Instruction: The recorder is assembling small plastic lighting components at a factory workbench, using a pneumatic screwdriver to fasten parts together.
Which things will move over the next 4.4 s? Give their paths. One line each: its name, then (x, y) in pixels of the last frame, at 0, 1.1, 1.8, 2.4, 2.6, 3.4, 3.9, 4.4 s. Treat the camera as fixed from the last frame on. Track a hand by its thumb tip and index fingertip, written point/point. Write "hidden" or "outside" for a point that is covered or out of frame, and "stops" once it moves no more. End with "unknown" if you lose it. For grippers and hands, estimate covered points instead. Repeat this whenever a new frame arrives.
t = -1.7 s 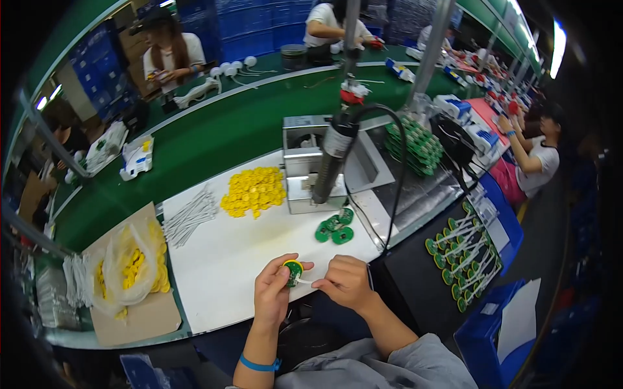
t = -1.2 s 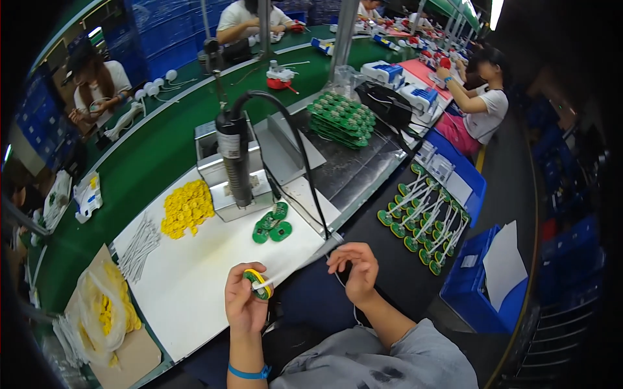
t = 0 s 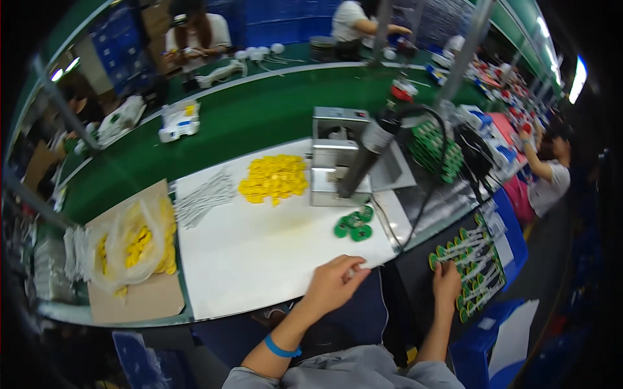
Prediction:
yellow plastic housing disc: hidden hidden hidden (165, 270) (223, 275) (246, 256) (253, 259) (242, 261)
left hand: (366, 273)/(362, 263) (106, 267)/(104, 258) (102, 267)/(96, 251) (168, 280)/(159, 254) (236, 285)/(228, 262) (254, 265)/(234, 236) (257, 271)/(243, 236) (253, 270)/(231, 234)
right hand: (437, 264)/(443, 267) (231, 287)/(227, 282) (247, 278)/(239, 274) (250, 274)/(242, 269) (252, 265)/(248, 260) (258, 251)/(259, 245) (258, 247)/(259, 243) (251, 261)/(250, 256)

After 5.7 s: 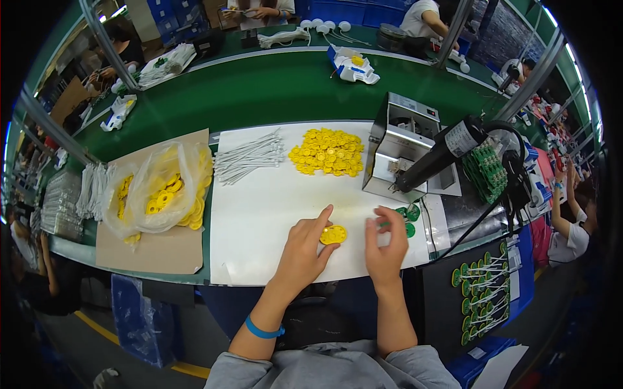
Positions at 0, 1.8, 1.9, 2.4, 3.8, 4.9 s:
yellow plastic housing disc: (333, 234) (326, 242) (329, 243) (338, 235) (340, 237) (320, 259)
green circuit board: (384, 225) (334, 238) (335, 239) (341, 238) (342, 242) (342, 245)
left hand: (335, 247)/(331, 207) (330, 256)/(324, 212) (334, 255)/(326, 212) (328, 238)/(326, 206) (330, 239)/(337, 227) (307, 264)/(310, 230)
right hand: (368, 223)/(377, 210) (334, 236)/(334, 227) (336, 236)/(335, 228) (343, 230)/(341, 229) (346, 232)/(344, 234) (326, 244)/(327, 250)

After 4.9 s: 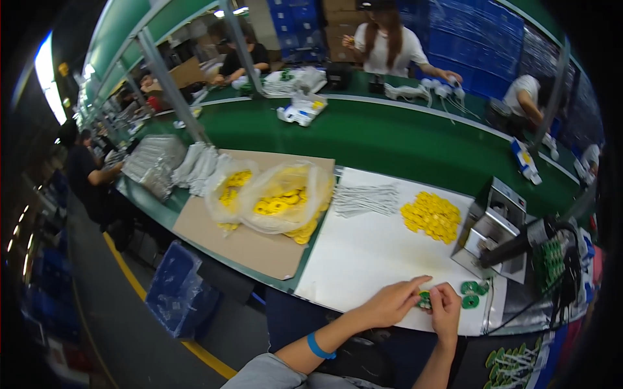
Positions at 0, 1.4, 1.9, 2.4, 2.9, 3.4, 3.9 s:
yellow plastic housing disc: (424, 299) (453, 292) (459, 280) (453, 276) (442, 272) (439, 271) (437, 271)
green circuit board: (424, 301) (453, 292) (459, 280) (453, 276) (442, 272) (439, 271) (437, 271)
black powered screwdriver: (518, 244) (518, 244) (523, 256) (524, 231) (490, 259) (486, 259) (485, 261)
left hand: (416, 300)/(428, 276) (452, 299)/(454, 290) (458, 288)/(460, 278) (453, 283)/(457, 262) (443, 278)/(445, 258) (440, 277)/(442, 256) (437, 277)/(439, 257)
right hand: (431, 290)/(429, 295) (507, 289)/(504, 280) (533, 253)/(533, 238) (520, 222)/(528, 215) (480, 247)/(491, 234) (473, 245)/(482, 234) (472, 247)/(481, 237)

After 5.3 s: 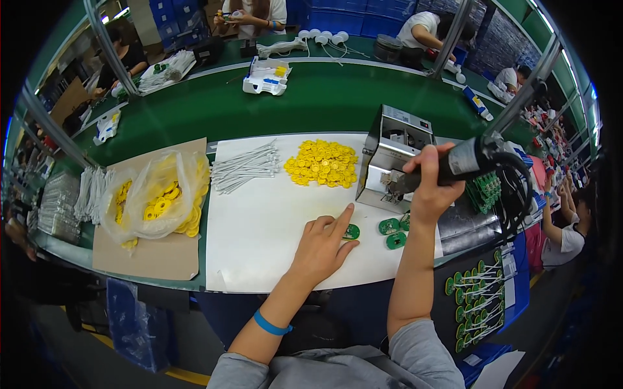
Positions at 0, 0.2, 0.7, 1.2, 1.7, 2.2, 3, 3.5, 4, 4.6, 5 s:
yellow plastic housing disc: (350, 231) (350, 231) (340, 231) (328, 232) (329, 234) (331, 236) (288, 243) (224, 229) (215, 239) (204, 252) (227, 247)
green circuit board: (350, 231) (350, 231) (340, 231) (329, 232) (322, 234) (331, 236) (292, 243) (225, 229) (218, 239) (208, 253) (230, 247)
black powered screwdriver: (446, 167) (434, 153) (412, 186) (381, 196) (359, 190) (428, 172) (430, 166) stops
short white cable: hidden hidden hidden hidden hidden hidden hidden hidden hidden (217, 183) (256, 248)
left hand: (353, 245)/(350, 208) (352, 243)/(346, 202) (342, 242)/(328, 196) (331, 242)/(316, 196) (330, 242)/(313, 195) (333, 248)/(330, 216) outside/(216, 382) (232, 243)/(211, 216) (218, 258)/(215, 237) (220, 259)/(203, 233) (242, 253)/(226, 228)
right hand: (423, 147)/(432, 144) (409, 141)/(421, 138) (378, 181)/(387, 159) (334, 196)/(346, 173) (303, 203)/(311, 206) (369, 192)/(416, 174) (286, 251)/(293, 236) (194, 187)/(195, 184) (170, 181)/(170, 181) (211, 191)/(211, 186) (245, 249)/(248, 240)

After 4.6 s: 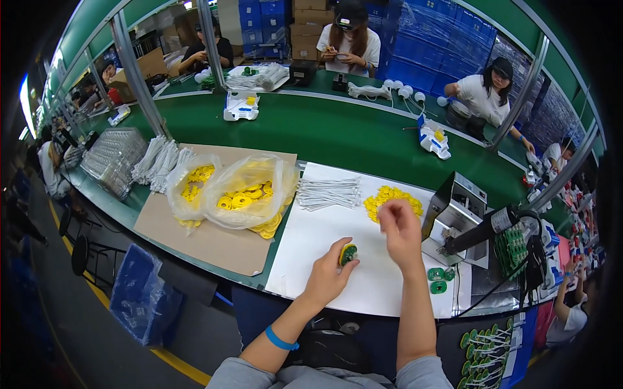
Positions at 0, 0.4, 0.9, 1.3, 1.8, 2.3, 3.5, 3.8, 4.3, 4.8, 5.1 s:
yellow plastic housing disc: (345, 254) (357, 255) (360, 256) (359, 256) (378, 254) (386, 261) (493, 339) (484, 348) hidden hidden hidden
green circuit board: (349, 255) (359, 256) (363, 257) (362, 256) (380, 256) (387, 264) (493, 339) (484, 348) hidden hidden hidden
short white cable: (387, 209) (380, 259) (382, 260) (383, 258) (383, 259) (399, 268) (497, 346) (488, 355) hidden hidden hidden
left hand: (357, 261)/(349, 240) (367, 261)/(361, 241) (369, 263)/(366, 244) (363, 261)/(364, 242) (377, 263)/(382, 242) (383, 266)/(392, 254) (463, 318)/(468, 307) (463, 314)/(468, 307) (463, 314)/(467, 309) (455, 305)/(460, 300) (449, 303)/(456, 299)
right hand: (381, 213)/(381, 210) (372, 259)/(376, 253) (374, 260)/(378, 255) (370, 257)/(373, 251) (381, 261)/(383, 259) (395, 268)/(400, 268) (493, 343)/(495, 343) (485, 350)/(484, 352) (501, 298)/(505, 296) (496, 286)/(498, 288) (506, 245)/(506, 245)

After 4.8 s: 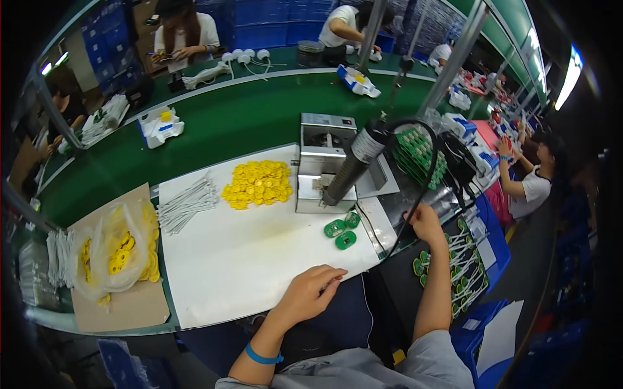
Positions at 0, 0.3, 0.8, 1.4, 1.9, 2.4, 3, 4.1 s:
left hand: (337, 282)/(343, 273) (323, 287)/(332, 277) (304, 292)/(312, 282) (286, 310)/(300, 306) (282, 311)/(293, 308) (260, 326)/(270, 325) (209, 375)/(220, 369) (77, 287)/(70, 278)
right hand: (405, 216)/(410, 217) (385, 169)/(385, 169) (386, 160)/(386, 154) (268, 242)/(272, 235) (263, 236)/(265, 232) (256, 175)/(264, 162) (238, 294)/(241, 291) (172, 289)/(174, 279)

